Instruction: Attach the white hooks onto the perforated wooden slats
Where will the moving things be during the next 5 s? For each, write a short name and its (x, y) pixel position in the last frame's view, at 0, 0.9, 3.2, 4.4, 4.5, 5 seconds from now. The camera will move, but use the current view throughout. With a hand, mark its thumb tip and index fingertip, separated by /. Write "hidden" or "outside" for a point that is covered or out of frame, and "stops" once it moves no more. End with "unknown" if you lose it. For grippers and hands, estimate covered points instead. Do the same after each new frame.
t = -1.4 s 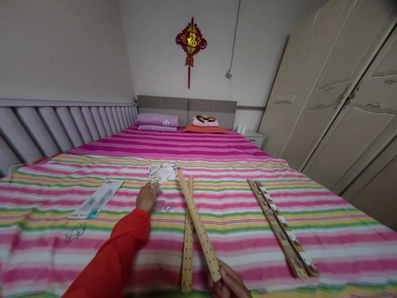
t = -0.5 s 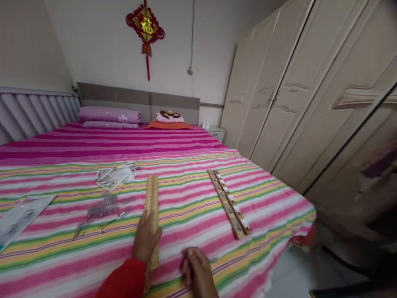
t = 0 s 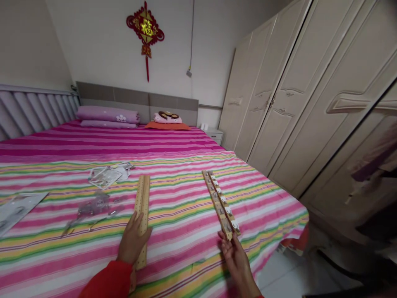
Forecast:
perforated wooden slat: (215, 204) (119, 198) (139, 227) (152, 218) stops
perforated wooden slat: (224, 202) (224, 202) (224, 202) (222, 201) (222, 202) (191, 200)
bunch of clear adhesive hooks: (215, 202) (117, 193) (98, 207) hidden hidden hidden
right hand: (230, 231)/(226, 231) (131, 232)/(131, 224) (162, 260)/(157, 248) (242, 225)/(236, 231) (237, 222)/(235, 228) (200, 227)/(199, 231)

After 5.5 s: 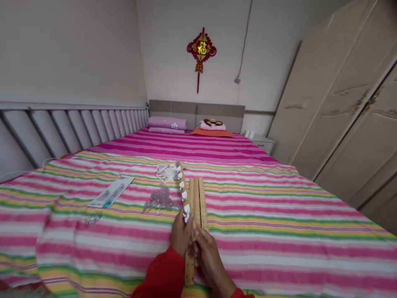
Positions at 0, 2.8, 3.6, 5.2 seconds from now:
perforated wooden slat: (184, 196) (216, 219) stops
left hand: (193, 213)/(191, 207) (173, 193)/(173, 187) (194, 236)/(190, 221) (190, 231)/(192, 221)
right hand: (194, 229)/(189, 230) (233, 258)/(225, 253) (220, 260)/(215, 245) (218, 259)/(214, 245)

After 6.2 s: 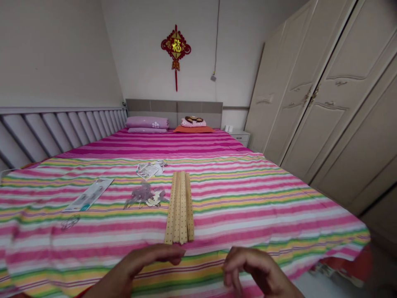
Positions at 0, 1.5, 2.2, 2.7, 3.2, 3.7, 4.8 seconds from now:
white adhesive hook: hidden hidden hidden (153, 196) (187, 218) (197, 221) (200, 231)
left hand: (151, 293)/(166, 251) (148, 206)/(152, 196) (151, 204)/(153, 196) (152, 196)/(150, 193) (187, 214)/(186, 218) (194, 211)/(196, 222) (206, 233)/(200, 234)
right hand: outside/(229, 265) (203, 217)/(204, 237) (193, 231)/(196, 243) (206, 231)/(208, 244) (200, 220)/(196, 216) (199, 220)/(198, 219) (201, 226)/(200, 224)

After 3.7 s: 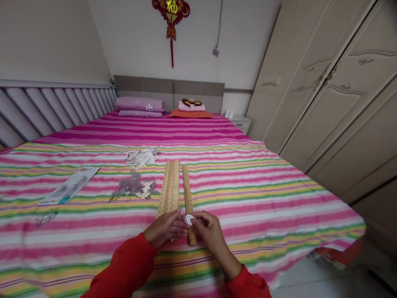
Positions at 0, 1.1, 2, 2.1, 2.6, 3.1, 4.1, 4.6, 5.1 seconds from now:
white adhesive hook: (189, 219) (192, 229) (192, 227) (192, 227) (190, 228) (191, 228) (192, 233) (191, 228) (191, 228)
left hand: (185, 209)/(187, 220) (198, 231)/(192, 231) (193, 242)/(194, 229) (194, 243)/(195, 229) (192, 242)/(194, 227) (189, 243)/(191, 226) (195, 245)/(193, 223) (163, 215)/(167, 208) (139, 195)/(141, 194)
right hand: (190, 219)/(189, 216) (192, 224)/(192, 221) (192, 223)/(193, 221) (191, 223)/(193, 221) (192, 222)/(193, 223) (193, 225)/(193, 226) (192, 222)/(197, 233) stops

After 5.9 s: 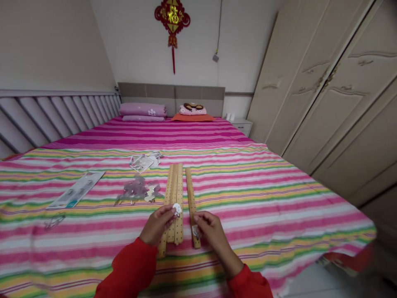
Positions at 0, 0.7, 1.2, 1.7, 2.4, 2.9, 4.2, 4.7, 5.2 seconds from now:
white adhesive hook: (177, 209) (198, 213) (196, 214) (195, 216) (197, 211) (195, 214) (193, 215) stops
left hand: (177, 209)/(175, 207) (196, 212)/(196, 207) (197, 212)/(195, 211) (197, 212)/(194, 209) (199, 211)/(196, 213) (193, 214)/(196, 213) (190, 218)/(196, 212) (190, 221)/(193, 213) (189, 221)/(193, 215)
right hand: (195, 216)/(193, 219) (200, 212)/(200, 210) stops

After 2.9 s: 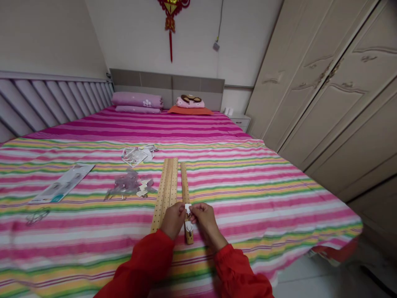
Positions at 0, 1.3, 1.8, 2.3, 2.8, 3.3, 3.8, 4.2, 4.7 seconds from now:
white adhesive hook: hidden hidden hidden hidden hidden hidden (140, 191) (144, 196) (148, 205)
white adhesive hook: hidden hidden hidden hidden hidden hidden hidden (139, 191) (142, 200)
left hand: (186, 210)/(189, 209) (184, 213)/(189, 207) (183, 217)/(187, 209) (182, 217)/(187, 210) (139, 198)/(145, 193) (139, 193)/(142, 190) (136, 191)/(137, 188) (139, 199)/(138, 194) (139, 201)/(139, 198)
right hand: (189, 206)/(192, 209) (189, 205)/(193, 209) (189, 204)/(194, 208) (187, 205)/(193, 208) (191, 200)/(195, 211) (192, 200)/(195, 211) (192, 202)/(195, 211) (170, 204)/(173, 203) (147, 202)/(152, 204)

